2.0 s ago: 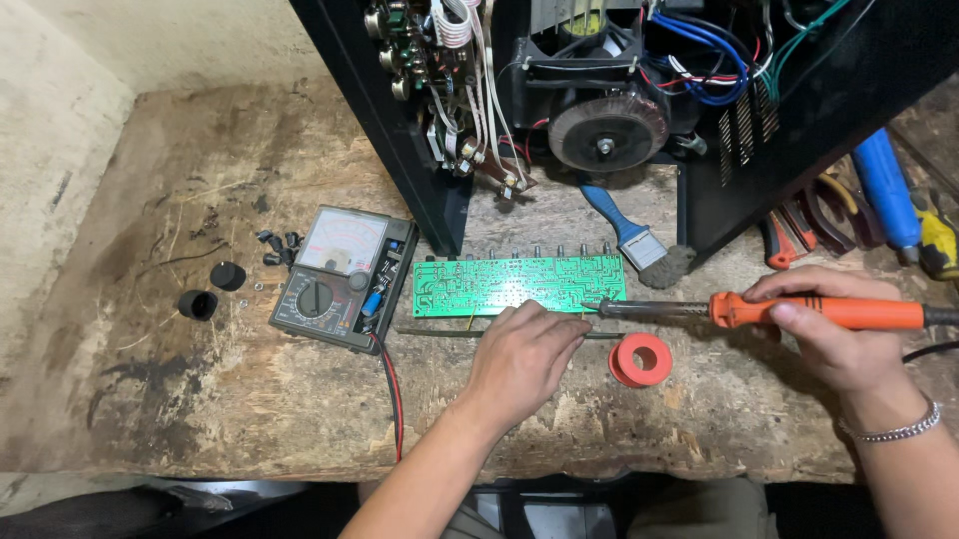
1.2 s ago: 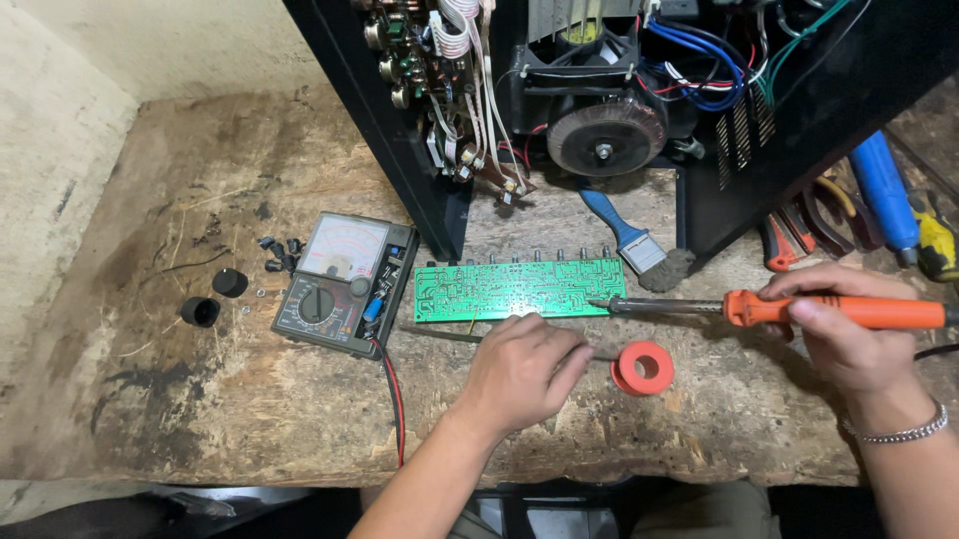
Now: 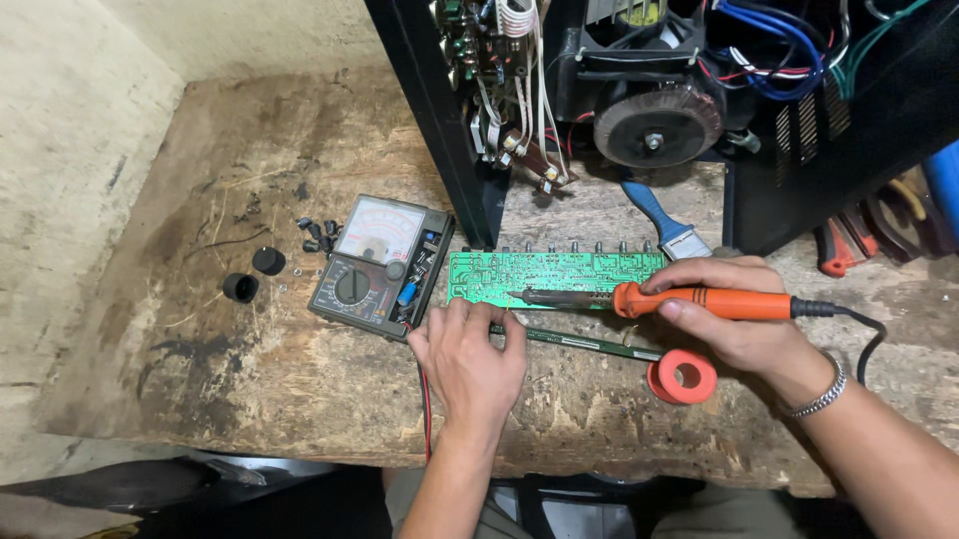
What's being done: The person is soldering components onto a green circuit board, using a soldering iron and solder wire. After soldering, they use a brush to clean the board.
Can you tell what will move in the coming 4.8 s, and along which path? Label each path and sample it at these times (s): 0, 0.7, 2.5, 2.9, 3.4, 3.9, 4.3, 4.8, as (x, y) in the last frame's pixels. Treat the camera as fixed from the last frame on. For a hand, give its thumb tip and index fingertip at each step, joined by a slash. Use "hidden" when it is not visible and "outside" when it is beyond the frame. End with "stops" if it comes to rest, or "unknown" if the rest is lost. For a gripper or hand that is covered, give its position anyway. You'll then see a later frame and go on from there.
orange soldering iron: (664, 301) (661, 308) outside outside hidden hidden hidden hidden
narrow green circuit strip: (551, 337) (550, 338) (266, 338) stops
blue-handled brush: (667, 228) (667, 228) (667, 228) (667, 228) (646, 208) (651, 269) (646, 260) (619, 294)
left hand: (502, 315)/(499, 320) (502, 315)/(497, 323) (380, 367)/(371, 341) (604, 310)/(575, 237) (596, 259)/(571, 248) (567, 218)/(559, 239) (575, 232)/(559, 255) (577, 222)/(566, 245)
right hand: (660, 304)/(652, 286) (659, 309)/(649, 291) outside (809, 226)/(834, 189) (659, 251)/(640, 210) (616, 273)/(612, 254) (624, 266)/(611, 255) (601, 306)/(592, 297)

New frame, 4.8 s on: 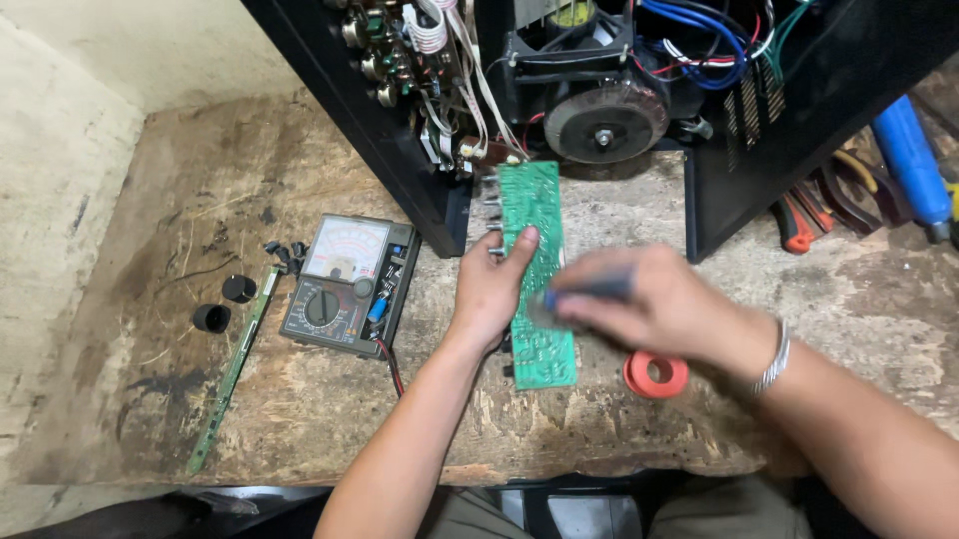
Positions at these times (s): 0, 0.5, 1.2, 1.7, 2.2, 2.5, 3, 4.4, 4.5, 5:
wide green circuit board: (538, 275) (549, 312) (549, 305) (549, 314) (557, 294) (552, 289) (549, 292) (554, 306) stops
blue-handled brush: (581, 293) (622, 216) (561, 368) (580, 309) (603, 225) (570, 385) (586, 374) (640, 243) stops
red multimeter probe with lead: (396, 377) (396, 377) (396, 377) (396, 377) (396, 377) (396, 377) (396, 377) outside outside (560, 393)
black multimeter lead: hidden hidden hidden hidden hidden hidden hidden (368, 497) (386, 512) (475, 528)
left hand: (537, 224)/(529, 248) (543, 242)/(553, 269) (524, 238)/(531, 239) (527, 239)/(541, 244) (516, 230)/(526, 229) (519, 226)/(515, 222) (507, 231)/(527, 234) (392, 512)/(433, 492) (396, 506)/(424, 458) (506, 458)/(517, 388)
right hand: (559, 309)/(550, 300) (588, 229)/(595, 210) (553, 358)/(536, 341) (568, 304)/(555, 279) (569, 227)/(564, 204) (536, 390)/(526, 389) (563, 371)/(540, 373) unknown

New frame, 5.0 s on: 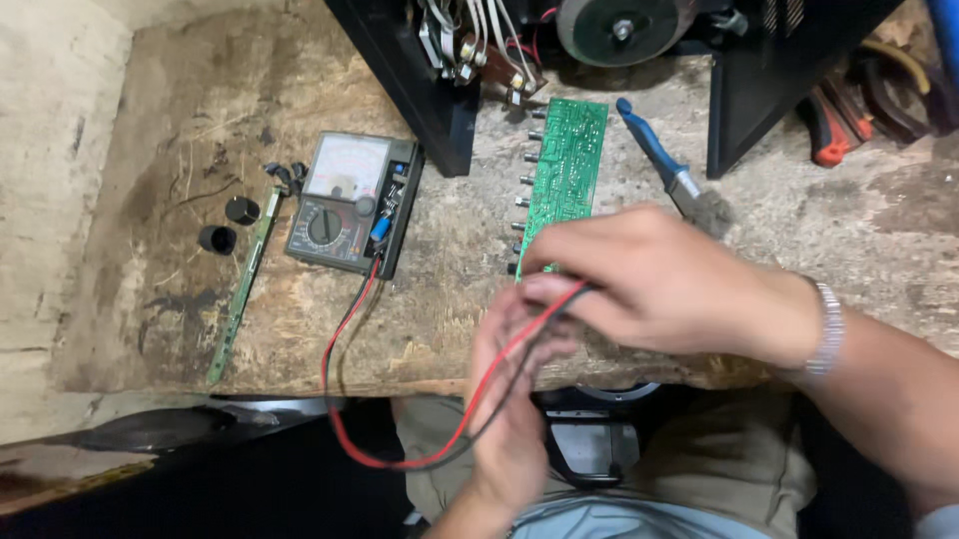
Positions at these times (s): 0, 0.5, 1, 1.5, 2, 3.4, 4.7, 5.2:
red multimeter probe with lead: (562, 299) (628, 171) (601, 205) (598, 211) stops
black multimeter lead: (477, 434) (418, 426) (493, 423) (465, 384) stops
left hand: (506, 365)/(519, 301) (535, 384)/(559, 358) (580, 501)/(553, 439) (535, 174)/(531, 179) (542, 182)/(533, 178) stops
right hand: (539, 284)/(544, 276) (610, 133)/(594, 138) (550, 203)/(547, 188) (552, 219)/(557, 219) (544, 216)/(556, 218) (544, 222)/(558, 228) (547, 229)/(562, 235) (551, 225)/(562, 236)

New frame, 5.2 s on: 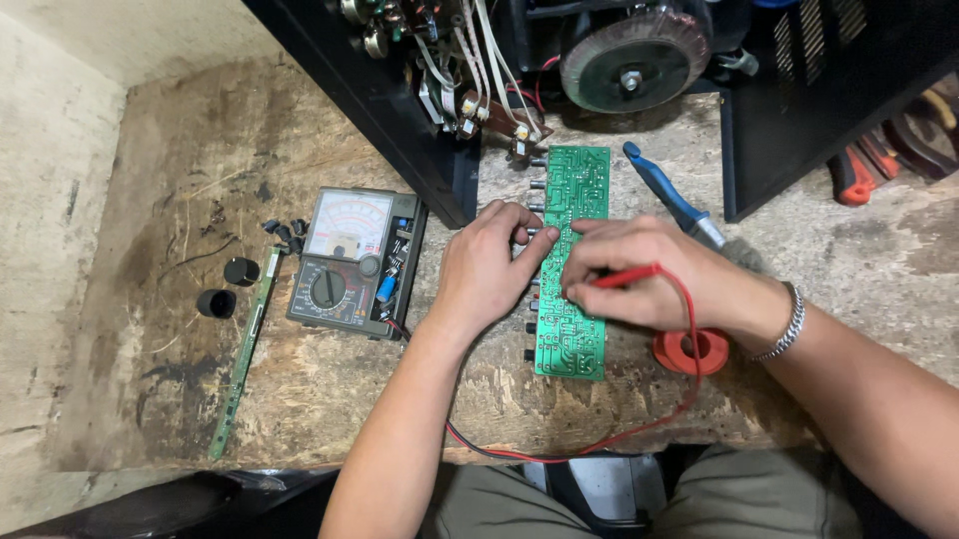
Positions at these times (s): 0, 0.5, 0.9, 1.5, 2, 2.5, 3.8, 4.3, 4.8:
right hand: (567, 289)/(579, 300) (570, 297)/(585, 302) (575, 292)/(592, 300) (577, 291)/(596, 297) (574, 299)/(593, 305) (577, 295)/(600, 300) (573, 310)/(587, 316) (571, 310)/(592, 314) (573, 312)/(594, 314)

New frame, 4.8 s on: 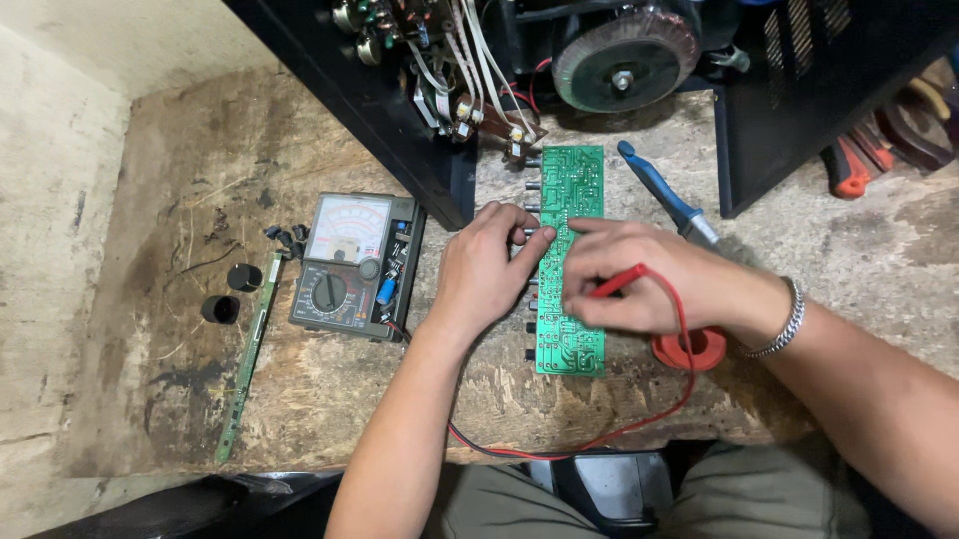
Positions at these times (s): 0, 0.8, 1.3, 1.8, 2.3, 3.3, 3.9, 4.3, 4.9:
red multimeter probe with lead: (614, 281) (613, 286) (613, 286) (618, 283) (622, 283) (609, 315) (626, 274) (647, 218) (654, 206)
left hand: (548, 234)/(534, 233) (549, 234)/(533, 233) (549, 233)/(534, 232) (548, 234)/(532, 233) (548, 235)/(535, 232) (572, 249)/(532, 234) (569, 249)/(532, 233) (558, 239)/(533, 235) (557, 239)/(531, 235)
right hand: (567, 310)/(588, 313) (566, 316)/(589, 318) (569, 317)/(590, 317) (570, 313)/(590, 314) (580, 318)/(603, 319) (568, 352)/(582, 354) (578, 300)/(597, 311) (595, 233)/(616, 235) (609, 219)/(623, 229)

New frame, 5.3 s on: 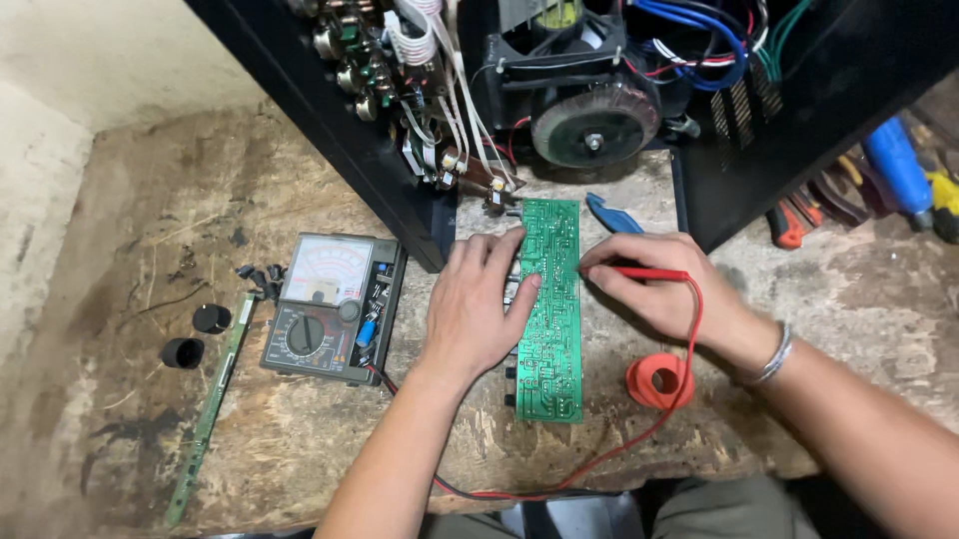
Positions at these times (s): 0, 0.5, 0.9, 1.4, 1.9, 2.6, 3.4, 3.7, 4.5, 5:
red multimeter probe with lead: (644, 274) (631, 274) (628, 279) (628, 270) (629, 265) (628, 259) (640, 246) (627, 249) stops
left hand: (535, 280)/(520, 234) (535, 277)/(519, 229) (535, 277)/(519, 230) (537, 281)/(520, 233) (538, 279)/(522, 233) (538, 278)/(522, 231) (538, 292)/(522, 244) (560, 299)/(537, 225) stops
right hand: (587, 277)/(580, 271) (584, 263)/(576, 257) (574, 271)/(570, 271) (581, 263)/(577, 260) (581, 261)/(576, 255) (584, 256)/(578, 251) (590, 234)/(593, 225) (588, 241)/(584, 232) (595, 243)/(590, 243) (593, 245)/(589, 245)

